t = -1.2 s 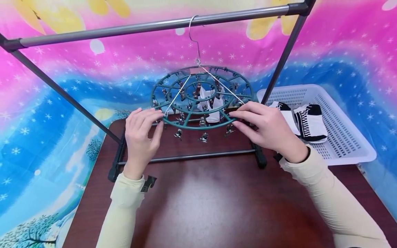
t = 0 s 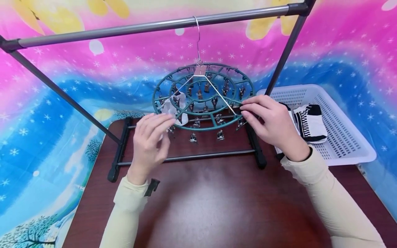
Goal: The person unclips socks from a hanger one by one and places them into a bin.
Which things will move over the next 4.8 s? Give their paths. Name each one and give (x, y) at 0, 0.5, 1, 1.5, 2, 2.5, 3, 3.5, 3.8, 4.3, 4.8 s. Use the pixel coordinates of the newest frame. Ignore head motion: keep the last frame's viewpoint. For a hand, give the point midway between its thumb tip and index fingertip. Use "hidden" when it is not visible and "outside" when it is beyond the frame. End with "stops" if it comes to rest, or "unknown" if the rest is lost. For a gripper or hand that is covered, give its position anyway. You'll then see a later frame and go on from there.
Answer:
white sock: (170, 110) (170, 110) (170, 110) (170, 110) (170, 110) (170, 110) (170, 110) (170, 110) (170, 110) (240, 141) (243, 149)
left hand: (170, 123) (161, 112) (177, 124) (172, 118) (172, 119) (182, 126) (179, 121) (191, 128) (195, 129) (226, 150) (236, 137)
right hand: (243, 111) (249, 95) (237, 120) (249, 107) (254, 98) (241, 116) (250, 107) (258, 101) (255, 114) (239, 139) (240, 141)

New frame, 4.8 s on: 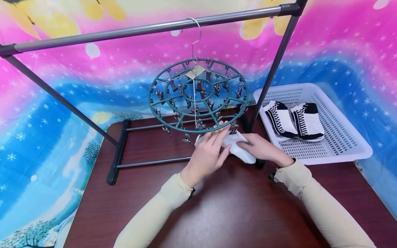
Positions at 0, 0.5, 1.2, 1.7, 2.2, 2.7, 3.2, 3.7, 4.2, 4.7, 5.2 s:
white sock: (240, 149) (241, 148) (241, 150) (242, 151) (243, 149) (262, 133) (280, 111) (281, 111) (280, 109) stops
left hand: (233, 136) (235, 124) (239, 127) (238, 130) (235, 129) (232, 128) (230, 128) (229, 127) (229, 126) (228, 127) (230, 130)
right hand: (237, 141) (237, 140) (238, 146) (239, 148) (245, 148) (275, 131) (292, 109) (288, 106) (289, 103) stops

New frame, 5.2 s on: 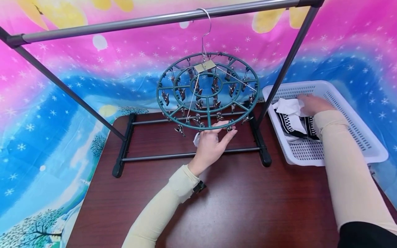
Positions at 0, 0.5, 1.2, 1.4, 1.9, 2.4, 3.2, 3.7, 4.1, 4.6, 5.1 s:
white sock: (291, 107) (293, 107) (304, 119) stops
white sock: (197, 139) (197, 139) (197, 139) (197, 139) (197, 139) (197, 139) (221, 158) (227, 166) (229, 166) (231, 167) (232, 170)
left hand: (237, 128) (239, 131) (211, 144) (196, 138) (204, 136) (209, 136) (213, 135) (216, 134) stops
right hand: (303, 102) (303, 103) (297, 96) (295, 95) (274, 114) (244, 138) (218, 155) (221, 159) (223, 158) stops

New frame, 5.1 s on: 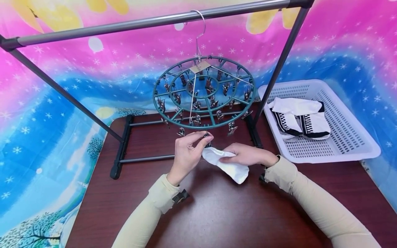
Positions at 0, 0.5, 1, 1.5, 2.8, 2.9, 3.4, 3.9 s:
white sock: (228, 165) (242, 159) (281, 135) (307, 121) (298, 123) stops
right hand: (224, 163) (237, 156) (277, 132) (301, 113) (295, 114) (295, 115) (294, 117) (293, 118)

